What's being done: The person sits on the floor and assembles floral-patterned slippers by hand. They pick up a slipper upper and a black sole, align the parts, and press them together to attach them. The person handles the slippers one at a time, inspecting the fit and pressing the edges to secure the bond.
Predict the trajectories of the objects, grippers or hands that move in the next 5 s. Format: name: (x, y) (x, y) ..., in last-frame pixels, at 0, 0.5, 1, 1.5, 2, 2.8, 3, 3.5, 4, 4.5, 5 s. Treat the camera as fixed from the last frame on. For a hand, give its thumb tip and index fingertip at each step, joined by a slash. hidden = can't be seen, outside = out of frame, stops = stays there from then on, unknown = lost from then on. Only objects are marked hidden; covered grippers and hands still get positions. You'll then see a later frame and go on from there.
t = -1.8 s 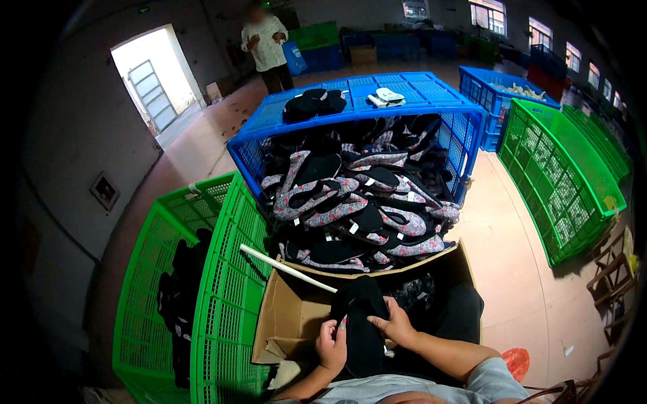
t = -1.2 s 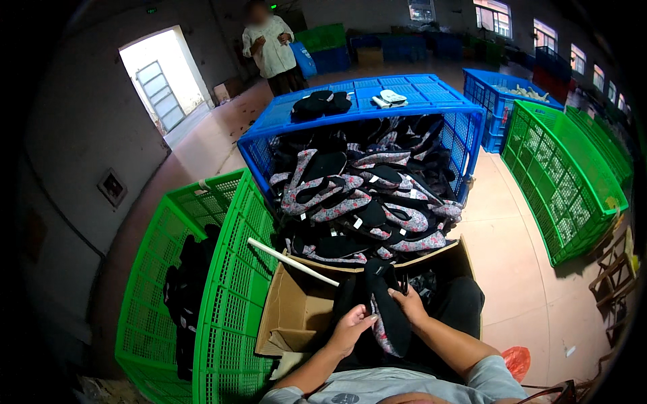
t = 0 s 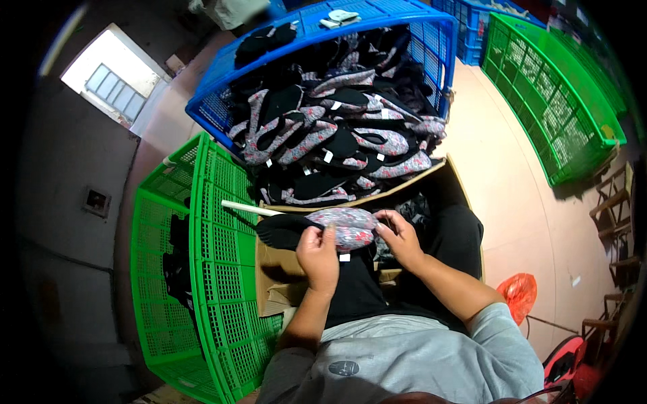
black slipper with floral lining: (326, 228) (403, 206) (379, 251) (352, 265) (342, 247) (340, 239) (342, 240) (344, 236) (327, 249) (333, 244) (338, 237)
small black thread snips: hidden hidden hidden hidden hidden (350, 211) (352, 215) (354, 219) (356, 223) (357, 227) (358, 236)
left hand: (330, 225)/(328, 236) (391, 208)/(389, 205) (366, 242)/(371, 243) (341, 250)/(349, 249) (329, 237)/(325, 242) (344, 259)/(336, 251) (346, 260)/(336, 255) (343, 261)/(340, 260) (302, 256)/(299, 250) (324, 256)/(318, 239) (341, 251)/(340, 238)
right hand: (377, 226)/(375, 216) (423, 210)/(433, 192) (384, 262)/(381, 236) (356, 270)/(356, 253) (339, 250)/(347, 237) (338, 230)/(346, 223) (341, 231)/(348, 225) (343, 234)/(350, 227) (352, 239)/(358, 217) (351, 246)/(354, 233) (354, 248)/(355, 239)

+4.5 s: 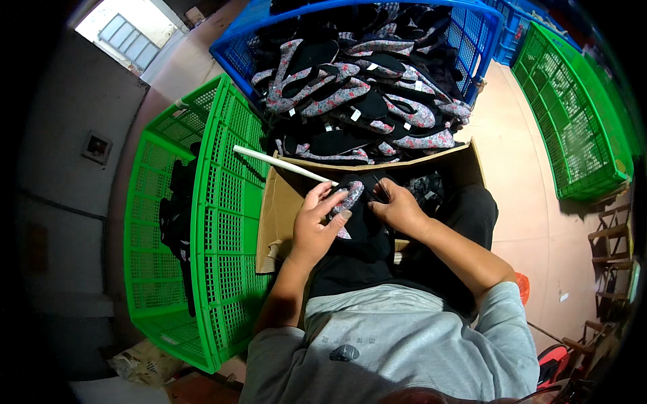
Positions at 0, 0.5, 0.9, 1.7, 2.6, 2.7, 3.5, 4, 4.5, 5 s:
black slipper with floral lining: (354, 202) (359, 195) (360, 187) (355, 187) (394, 211) (393, 214) (390, 183) (397, 185) (386, 174) (386, 209)
small black thread snips: (380, 189) (380, 199) (377, 202) (381, 213) (440, 171) (442, 171) (437, 169) (430, 174) (436, 173) (409, 186)
left hand: (344, 212)/(341, 194) (360, 211)/(362, 197) (348, 190)/(348, 186) (338, 199)/(341, 196) (367, 193)/(374, 175) (369, 189)/(372, 175) (382, 208)/(368, 166) (373, 212)/(381, 171) (391, 198)/(370, 156) (381, 186)/(385, 183)
right hand: (371, 207)/(375, 194) (375, 210)/(376, 201) (373, 213)/(377, 206) (374, 219)/(380, 213) (423, 167)/(420, 171) (426, 168)/(421, 170) (427, 168)/(416, 164) (420, 174)/(411, 171) (421, 171)/(413, 169) (392, 194)/(397, 171)

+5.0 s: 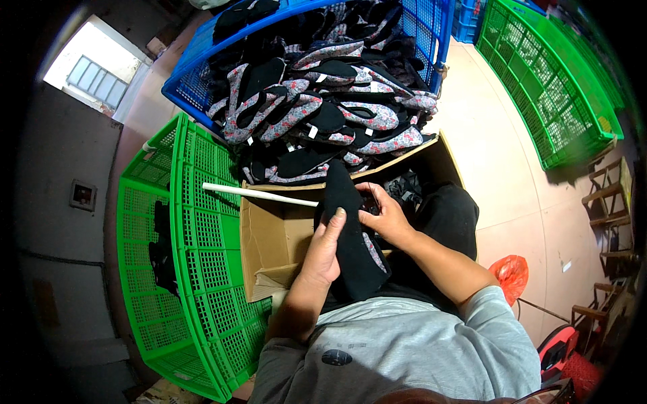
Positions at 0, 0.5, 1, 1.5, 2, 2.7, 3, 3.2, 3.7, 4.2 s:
black slipper with floral lining: (352, 230) (358, 234) (354, 242) (299, 232) (297, 221) (323, 211) (323, 206) (327, 210) (324, 218) (323, 214)
small black thread snips: (373, 201) (376, 190) (376, 192) (376, 194) (369, 197) (392, 184) (395, 184) (391, 189) (372, 198) (371, 204)
left hand: (340, 211)/(348, 202) (343, 215)/(350, 206) (326, 206)/(329, 191) (252, 217)/(240, 196) (244, 222)/(231, 211) (252, 216)/(263, 200) (261, 210)/(256, 200) (293, 213)/(283, 204) (356, 221)/(356, 209) (380, 243)/(370, 243)
right hand: (357, 214)/(359, 188) (371, 208)/(359, 185) (356, 223)/(347, 200) (364, 199)/(354, 199) (365, 196)/(358, 213) (388, 183)/(370, 186) (387, 185)/(373, 184) (379, 190)/(368, 186) (368, 197)/(351, 200) (366, 205)/(353, 210)

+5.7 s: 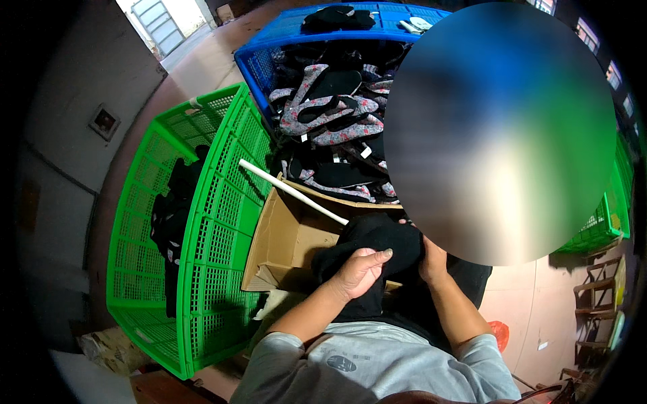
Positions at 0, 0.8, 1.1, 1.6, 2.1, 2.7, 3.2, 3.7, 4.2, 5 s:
black slipper with floral lining: (372, 252) (363, 245) (364, 246) (375, 235) (401, 234) (343, 173) (190, 168) stops
small black thread snips: hidden (427, 233) (430, 232) (450, 225) (474, 225) (457, 217) (449, 220) (437, 223) (418, 230) (401, 237)
left hand: (388, 255)/(390, 255) (397, 253)/(399, 259) (397, 257)/(397, 265) (394, 256)/(391, 247) (349, 230)/(355, 223) (273, 201)/(287, 200) (259, 202)/(259, 198) (293, 191)/(288, 183) (332, 163)/(326, 151) (336, 131)/(319, 109)
right hand: (426, 228)/(414, 224) (414, 230)/(411, 229) (417, 229)/(412, 230) (441, 217)/(434, 223) (470, 212)/(456, 211) (452, 210)/(444, 208) (441, 214)/(434, 213) (427, 219)/(420, 219) (403, 236)/(399, 230) (392, 238)/(383, 234)

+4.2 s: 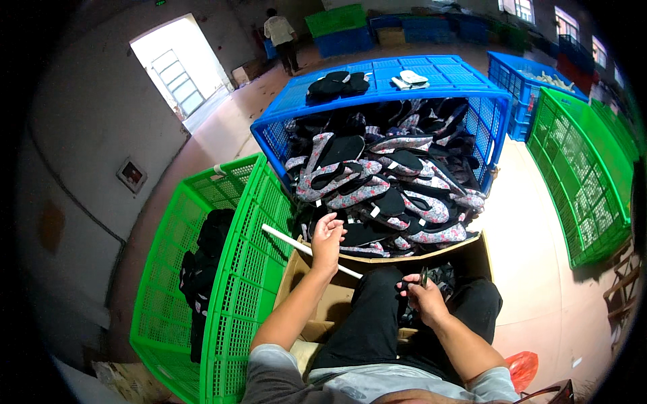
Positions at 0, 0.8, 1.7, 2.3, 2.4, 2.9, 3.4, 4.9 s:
black slipper with floral lining: (329, 180) (328, 178) (330, 229) (370, 326) stops
small black thread snips: (424, 278) (409, 286) (413, 280) (407, 291) (407, 291) (407, 287) (413, 284) (407, 296)
left hand: (340, 226)/(335, 215) (345, 195)/(329, 175) (334, 217)/(327, 209) (385, 325)/(381, 309) (387, 327)/(384, 310) (381, 304)/(376, 296) (382, 305)/(387, 294) (380, 300)/(375, 295)
right hand: (410, 285)/(406, 279) (399, 287)/(392, 285) (404, 284)/(396, 280) (397, 305)/(392, 284) (397, 305)/(391, 285) (395, 294)/(395, 288) (399, 284)/(397, 282) (397, 295)/(399, 305)

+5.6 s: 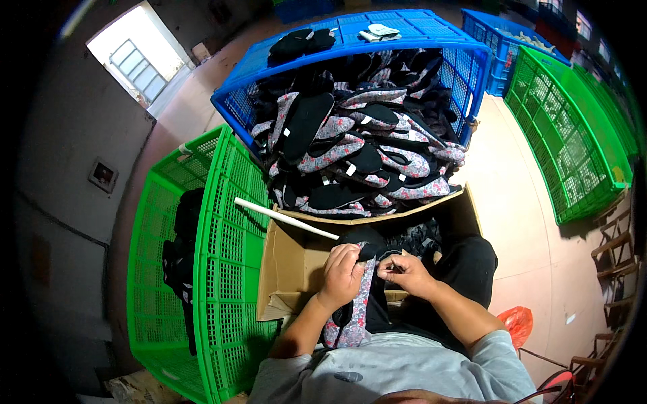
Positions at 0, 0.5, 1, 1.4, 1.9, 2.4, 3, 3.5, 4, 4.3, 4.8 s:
small black thread snips: (390, 268) (385, 268) (395, 274) (430, 226) (384, 264) (377, 258) (380, 253) (381, 252) (381, 251) (382, 251) (389, 247)
left hand: (362, 264)/(360, 254) (364, 265)/(363, 255) (355, 264)/(351, 254) (357, 248)/(360, 245) (365, 243)/(369, 240) (380, 240)/(383, 239) (386, 241)/(387, 242) (387, 241)/(387, 242) (387, 240)/(386, 242) (385, 242)/(387, 242) (390, 225)/(390, 228)
right hand: (380, 276)/(380, 272) (376, 273)/(378, 276) (385, 285)/(390, 292) (418, 229)/(407, 229) (394, 262)/(390, 266) (385, 258)/(385, 263) (387, 254)/(388, 261) (387, 252)/(390, 260) (387, 252)/(391, 259) (387, 252)/(391, 259) (398, 247)/(395, 253)

